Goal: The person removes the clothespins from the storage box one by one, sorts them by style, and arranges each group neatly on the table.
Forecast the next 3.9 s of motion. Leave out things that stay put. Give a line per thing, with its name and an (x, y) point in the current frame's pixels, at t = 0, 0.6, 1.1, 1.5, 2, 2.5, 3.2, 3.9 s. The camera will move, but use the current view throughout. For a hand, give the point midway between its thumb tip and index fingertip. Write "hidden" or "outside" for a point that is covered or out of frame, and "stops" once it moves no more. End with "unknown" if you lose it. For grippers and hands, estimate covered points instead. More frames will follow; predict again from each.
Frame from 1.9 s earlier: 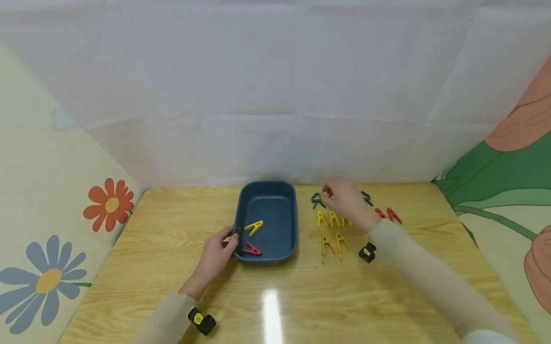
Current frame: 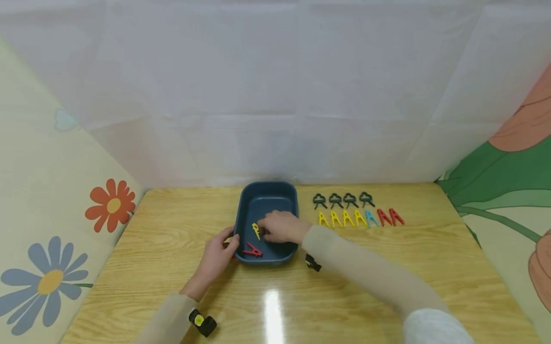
yellow clothespin: (257, 230) (257, 230) (258, 229) (260, 223) (272, 213) (294, 206) (336, 204) (375, 205)
right hand: (246, 235) (242, 232) (246, 231) (250, 227) (262, 219) (281, 212) (321, 210) (357, 211)

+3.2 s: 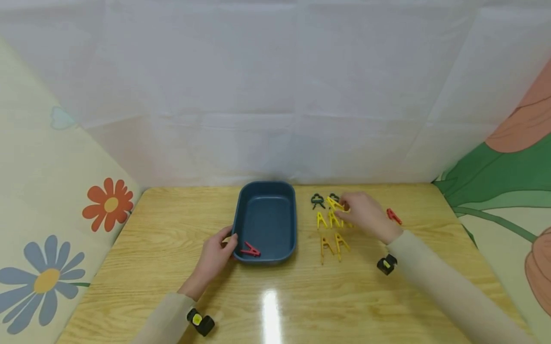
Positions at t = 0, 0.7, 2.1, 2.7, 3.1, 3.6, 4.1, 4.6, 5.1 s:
yellow clothespin: (334, 204) (372, 206) (404, 215) stops
right hand: (319, 210) (355, 211) (388, 218) (388, 221) (389, 219) (374, 207) (347, 201) (319, 199) (289, 206)

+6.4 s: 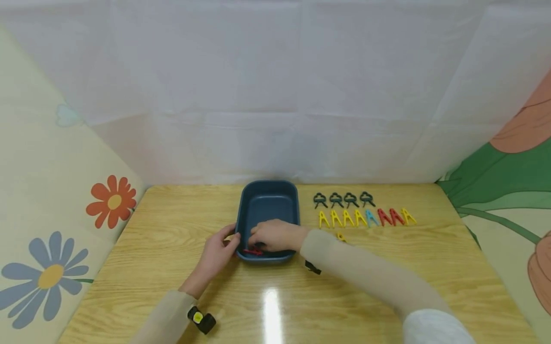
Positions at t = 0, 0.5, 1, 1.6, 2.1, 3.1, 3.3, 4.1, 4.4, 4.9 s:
red clothespin: (254, 250) (257, 247) (259, 247) (261, 242) (262, 238) (289, 229) (299, 227) (337, 223) (352, 221) (374, 221)
right hand: (239, 247) (242, 243) (241, 241) (245, 238) (251, 238) (277, 230) (286, 229) (322, 225) (338, 224) (358, 225)

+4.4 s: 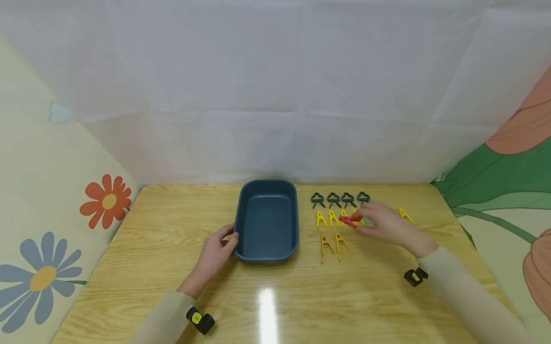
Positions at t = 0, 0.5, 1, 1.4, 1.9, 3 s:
red clothespin: (350, 221) (371, 221) (396, 218) (409, 212) (414, 213) (414, 215)
right hand: (335, 224) (355, 225) (374, 220) (390, 214) (395, 214) (396, 217)

